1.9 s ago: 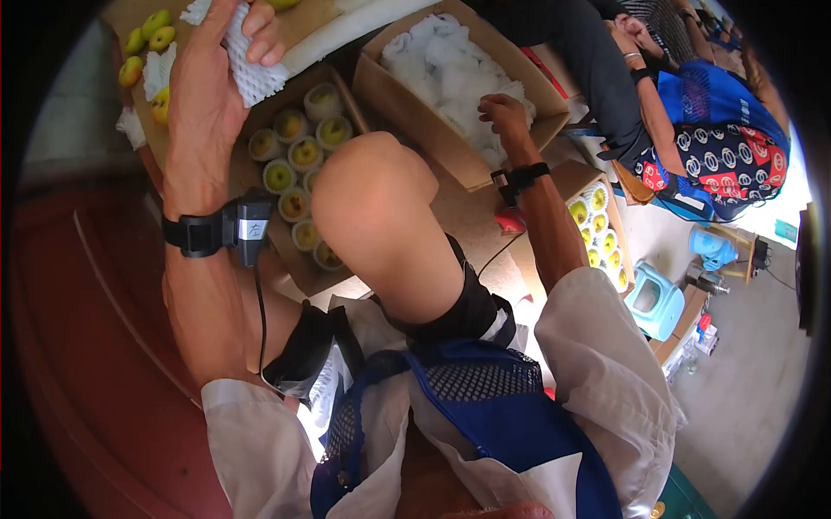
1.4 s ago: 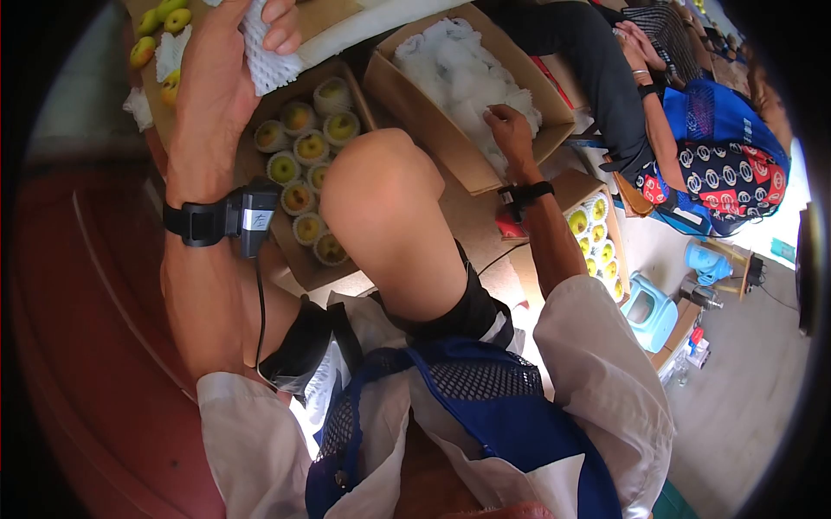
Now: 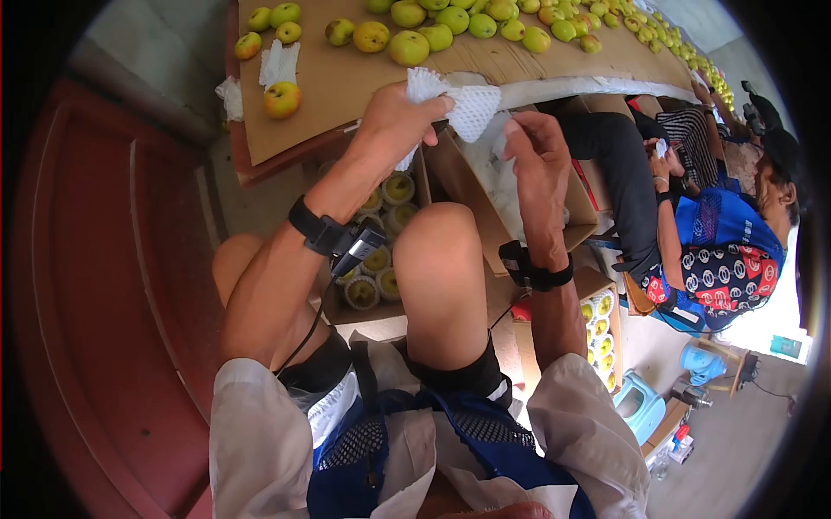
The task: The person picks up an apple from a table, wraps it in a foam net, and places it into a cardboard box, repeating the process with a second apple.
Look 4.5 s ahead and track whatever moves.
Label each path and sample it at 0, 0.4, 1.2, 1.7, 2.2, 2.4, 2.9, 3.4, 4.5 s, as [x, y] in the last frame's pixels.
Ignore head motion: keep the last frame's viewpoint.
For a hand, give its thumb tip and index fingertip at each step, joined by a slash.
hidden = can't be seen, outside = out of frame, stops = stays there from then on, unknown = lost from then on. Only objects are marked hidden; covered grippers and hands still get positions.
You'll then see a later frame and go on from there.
bundle of white foam nets: [419, 104] [434, 115] [453, 131] [444, 150] [421, 135] [414, 131] [415, 138] [411, 133] [411, 115]
white foam net sleeve: [473, 110] [480, 121] [482, 140] [491, 142] [484, 130] [481, 128] [465, 137] [468, 135] [469, 128]
left hand: [453, 104]/[450, 109] [461, 116]/[466, 120] [454, 147]/[475, 123] [458, 151]/[473, 126] [445, 106]/[451, 109] [437, 99]/[447, 102] [442, 109]/[449, 108] [462, 133]/[453, 127] [452, 108]/[445, 116]
right hand: [507, 126]/[513, 115] [497, 131]/[490, 122] [495, 136]/[495, 116] [521, 132]/[508, 133] [486, 159]/[513, 113] [491, 165]/[515, 121] [472, 153]/[481, 121] [480, 139]/[468, 125] [470, 119]/[476, 112]

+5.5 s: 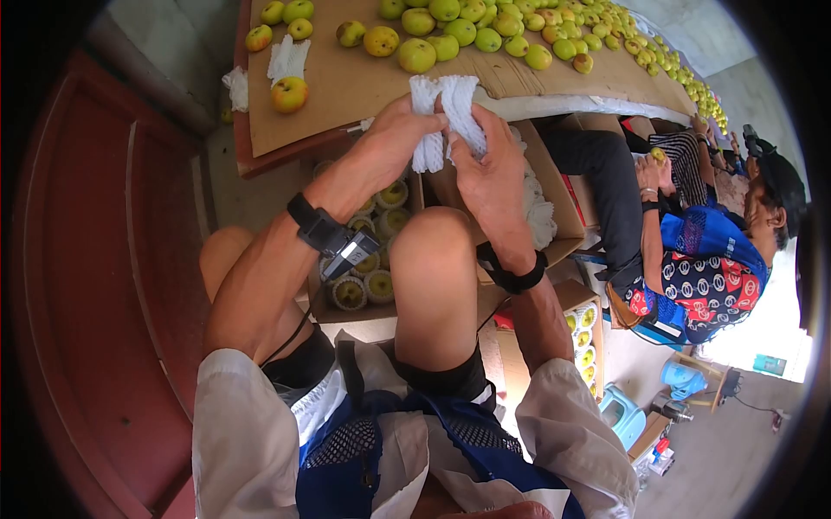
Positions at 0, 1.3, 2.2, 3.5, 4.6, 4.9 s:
bundle of white foam nets: [426, 126] [427, 122] [452, 107] [431, 112] [445, 120] [447, 119]
left hand: [445, 120]/[455, 108] [440, 100]/[449, 98] [495, 101]/[483, 101] [459, 56]/[452, 87] [470, 142]/[461, 132] [464, 137]/[457, 121]
right hand: [461, 138]/[473, 109] [435, 149]/[452, 112] [431, 161]/[423, 157] [485, 192]/[483, 188] [493, 140]/[495, 148] [485, 138]/[488, 142]

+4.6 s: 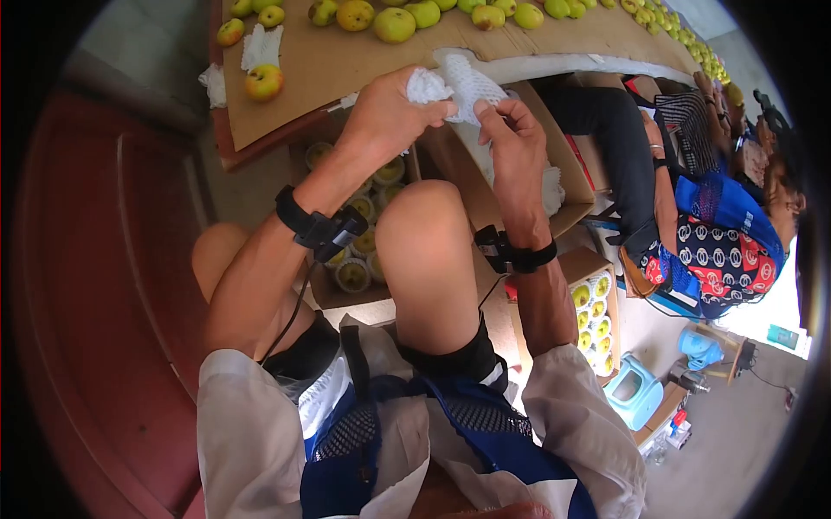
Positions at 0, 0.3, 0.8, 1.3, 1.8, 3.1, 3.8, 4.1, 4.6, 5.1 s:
bundle of white foam nets: [423, 88] [425, 86] [397, 102] [398, 97] [402, 113] [397, 75] [402, 106] [381, 89] [408, 87] [396, 105]
white foam net sleeve: [470, 88] [465, 81] [465, 90] [479, 91] [476, 92] [461, 84] [461, 65] [437, 76] [463, 89] [444, 94]
left hand: [454, 109]/[443, 99] [446, 104]/[437, 88] [421, 86]/[422, 83] [428, 68]/[426, 65] [445, 82]/[444, 79] [421, 72]/[405, 64] [433, 73]/[422, 60] [416, 64]/[406, 51] [439, 84]/[421, 70] [421, 75]/[411, 71]
right hand: [479, 105]/[484, 113] [469, 102]/[473, 107] [506, 97]/[501, 102] [491, 104]/[483, 104] [494, 105]/[476, 96] [484, 98]/[486, 98] [479, 87]/[482, 82] [461, 100]/[464, 97] [473, 72]/[476, 73] [446, 102]/[458, 77]

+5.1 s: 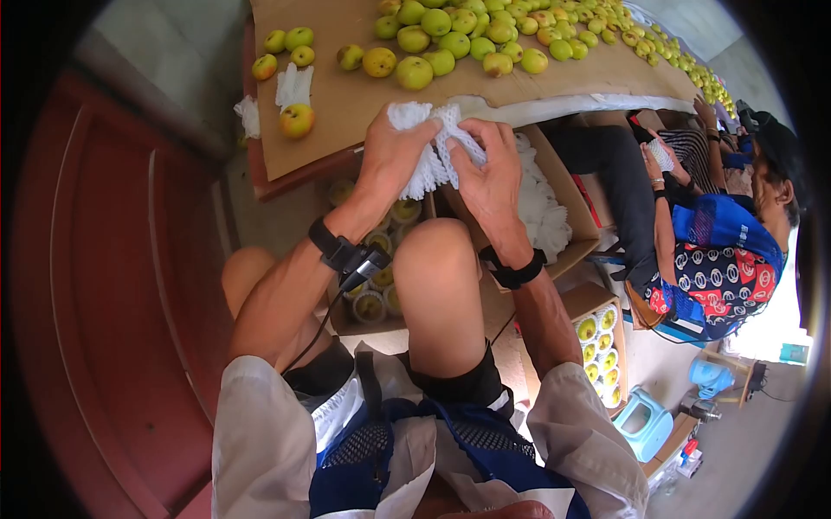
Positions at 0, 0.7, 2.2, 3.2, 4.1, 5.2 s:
bundle of white foam nets: [415, 149] [423, 150] [440, 140] [415, 147] [416, 163] [417, 154]
white foam net sleeve: hidden hidden hidden hidden [503, 183] [458, 145]
left hand: [437, 123]/[428, 119] [437, 121]/[444, 114] [483, 145]/[473, 125] [451, 115]/[436, 122] [462, 144]/[445, 146] [445, 143]/[435, 130]
right hand: [457, 147]/[468, 125] [463, 145]/[463, 116] [424, 190]/[419, 174] [528, 225]/[532, 226] [522, 186]/[518, 178] [470, 154]/[468, 150]

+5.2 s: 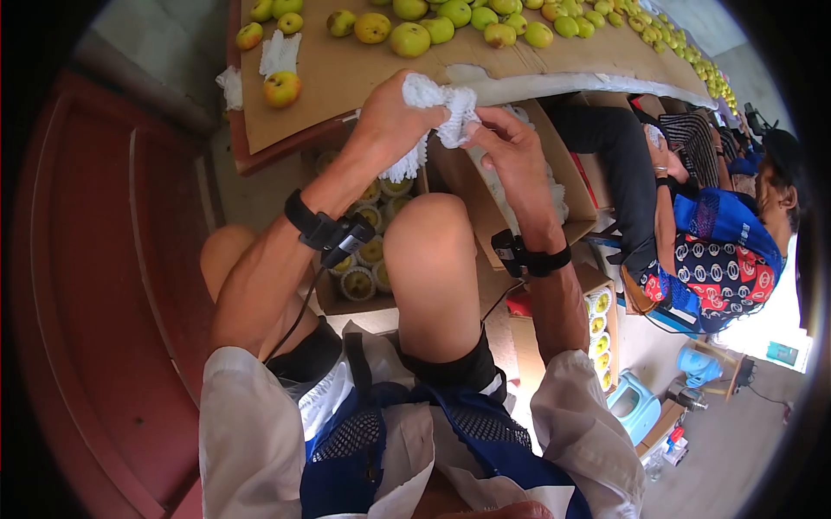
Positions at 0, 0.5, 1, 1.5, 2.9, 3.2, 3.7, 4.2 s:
bundle of white foam nets: [413, 123] [406, 121] [402, 118] [405, 128] [411, 100] [405, 125] [404, 122] [401, 131]
white foam net sleeve: [458, 115] [472, 115] [480, 115] [478, 112] [466, 131] [465, 115] [451, 106] [448, 100]
left hand: [444, 113]/[433, 99] [431, 109]/[420, 92] [441, 93]/[429, 89] [451, 102]/[442, 99] [434, 114]/[420, 89] [443, 112]/[426, 88] [438, 107]/[422, 89] [432, 106]/[427, 94]
right hand: [471, 125]/[469, 121] [515, 115]/[508, 106] [516, 115]/[502, 107] [515, 115]/[509, 106] [471, 131]/[468, 114] [471, 111]/[465, 99] [450, 110]/[471, 96] [436, 129]/[467, 89]

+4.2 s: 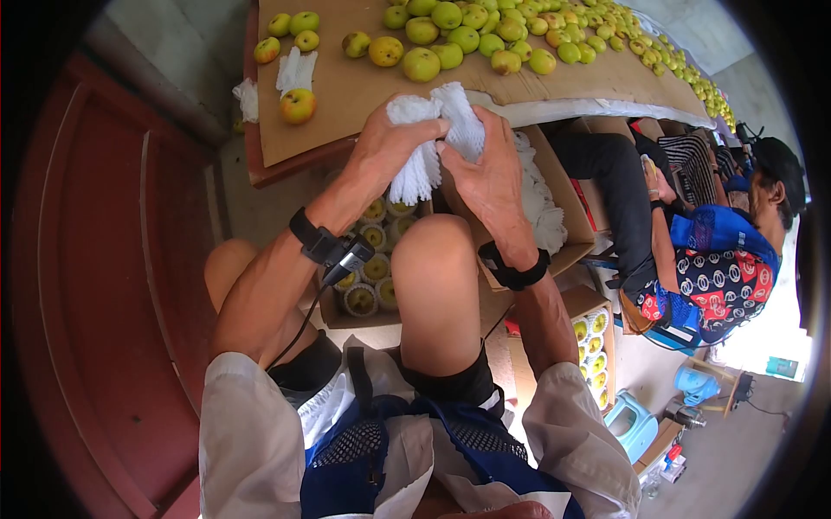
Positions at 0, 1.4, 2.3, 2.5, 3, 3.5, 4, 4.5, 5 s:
bundle of white foam nets: [413, 148] [401, 170] [466, 161] [487, 255] [429, 425] [429, 481] [430, 465] [419, 393] [447, 429]
left hand: [444, 125]/[438, 114] [418, 132]/[411, 98] [428, 202]/[417, 82] [430, 235]/[514, 214] [424, 394]/[482, 446] [413, 445]/[451, 461] [374, 456]/[393, 452] [409, 422]/[405, 401] [470, 468]/[449, 448]
right hand: [446, 148]/[475, 110] [407, 186]/[413, 152] [466, 211]/[448, 199] [478, 279]/[450, 273] [433, 460]/[412, 447] [433, 512]/[405, 489] [430, 487]/[430, 469] [432, 387]/[418, 376] [445, 400]/[422, 399]

